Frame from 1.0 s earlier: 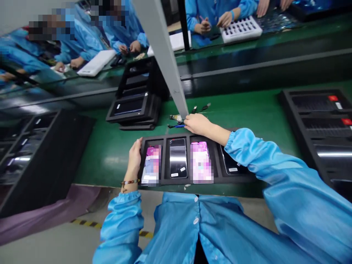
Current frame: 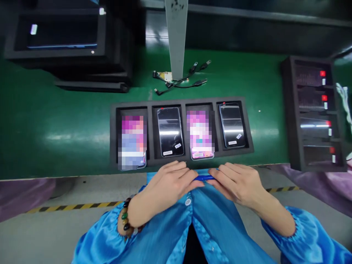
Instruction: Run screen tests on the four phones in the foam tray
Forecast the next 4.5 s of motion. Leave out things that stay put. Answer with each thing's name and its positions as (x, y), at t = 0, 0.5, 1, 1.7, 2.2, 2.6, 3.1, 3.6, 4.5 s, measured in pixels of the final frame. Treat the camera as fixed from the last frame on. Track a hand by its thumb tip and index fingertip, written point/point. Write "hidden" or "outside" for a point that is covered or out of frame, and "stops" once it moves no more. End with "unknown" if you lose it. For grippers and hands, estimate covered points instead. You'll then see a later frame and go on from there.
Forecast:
blue pen: (212, 177) (238, 160) (232, 160) (234, 160) (239, 156) (184, 182) (166, 174) (172, 173) (178, 163)
blue pen cap: (200, 178) (191, 174) (193, 170) (193, 169) (151, 150) (123, 138) (125, 138) (127, 138) (155, 170)
left hand: (200, 183)/(192, 178) (195, 179)/(193, 172) (196, 175)/(193, 169) (195, 173)/(194, 168) unknown
right hand: (213, 176)/(215, 172) (257, 159)/(240, 157) (214, 149)/(228, 161) (214, 148)/(225, 161) (224, 143)/(236, 155) (179, 162)/(192, 169) (162, 162)/(173, 173) (163, 161)/(175, 172) (148, 160)/(175, 167)

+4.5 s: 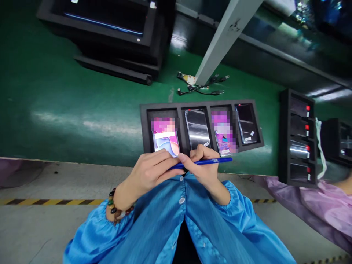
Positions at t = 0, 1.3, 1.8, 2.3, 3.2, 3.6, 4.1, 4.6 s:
blue pen: (202, 162) (151, 89) stops
blue pen cap: (178, 166) (140, 94) stops
short black USB adapter cable: (220, 80) (220, 80) (213, 81) (303, 146) (255, 165) (247, 164) (233, 161) (232, 159)
left hand: (181, 170)/(180, 164) (150, 127)/(155, 115) (144, 113)/(150, 109) (213, 114)/(208, 116) (213, 132)/(220, 128) (218, 120)/(220, 115) (222, 116)/(217, 113) (222, 118)/(218, 114)
right hand: (181, 155)/(199, 166) (202, 102)/(198, 101) (222, 77)/(223, 86) (305, 154)/(294, 151) (258, 168)/(257, 165) (252, 168)/(247, 165) (237, 163)/(230, 160) (237, 161)/(230, 160)

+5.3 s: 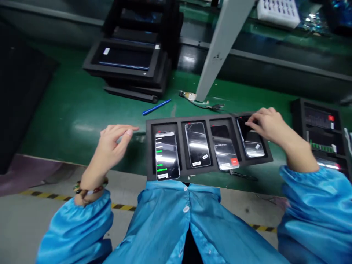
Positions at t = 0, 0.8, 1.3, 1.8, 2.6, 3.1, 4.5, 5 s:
short black USB adapter cable: (234, 117) (219, 152) (204, 189) (175, 190) (174, 184) (169, 176) hidden hidden
left hand: (132, 132)/(139, 132) (151, 159)/(159, 154) (151, 153)/(157, 143) (158, 141)/(159, 131) (155, 134)/(158, 134) (153, 133)/(158, 124) unknown

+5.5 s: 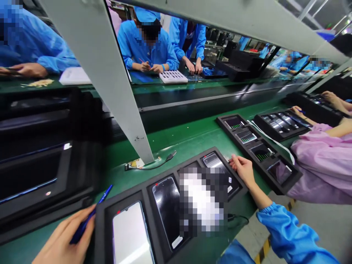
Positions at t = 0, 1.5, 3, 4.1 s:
short black USB adapter cable: (237, 218) (237, 218) (220, 232) (224, 231)
right hand: (232, 155)/(229, 162) (232, 223)/(220, 215) (218, 241)/(221, 234) (213, 237)/(219, 241)

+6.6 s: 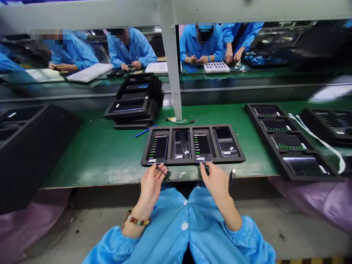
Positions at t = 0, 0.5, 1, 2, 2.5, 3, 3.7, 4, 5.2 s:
short black USB adapter cable: (230, 178) (231, 179) (232, 177) (240, 168) (187, 118) (170, 124) (178, 122) stops
short black USB adapter cable: (164, 175) (161, 173) hidden hidden hidden hidden (178, 126) stops
left hand: (157, 165)/(158, 165) (157, 166)/(162, 166) (160, 165)/(158, 171) (188, 164)/(196, 155) (131, 149)/(135, 149) (136, 153)/(138, 150) (155, 160)/(157, 153) (143, 149)/(143, 149) (147, 146)/(147, 151)
right hand: (203, 165)/(205, 169) (204, 166)/(205, 173) (205, 169)/(205, 177) (234, 170)/(231, 174) (186, 119)/(190, 119) (177, 119)/(178, 117) (211, 159)/(205, 148) (236, 146)/(230, 143) unknown

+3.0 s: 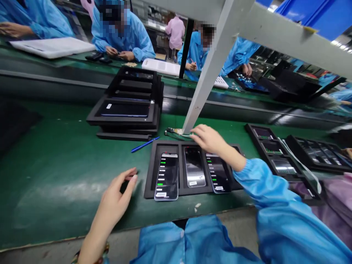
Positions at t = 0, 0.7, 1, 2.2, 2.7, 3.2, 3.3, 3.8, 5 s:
short black USB adapter cable: (179, 136) (189, 135) stops
smartphone with lit screen: (167, 177) (167, 177) (167, 177) (170, 167) stops
smartphone with lit screen: (218, 173) (218, 173) (218, 173) (218, 167) stops
left hand: (137, 176)/(136, 169) (166, 187)/(167, 176) (151, 173)/(146, 170) (154, 166)/(150, 170) (165, 164)/(169, 158) (162, 165)/(164, 159) (161, 168)/(164, 164) (160, 170)/(165, 166) (162, 169)/(164, 157)
right hand: (194, 134)/(193, 131) (241, 190)/(223, 172) (259, 173)/(246, 166) unknown

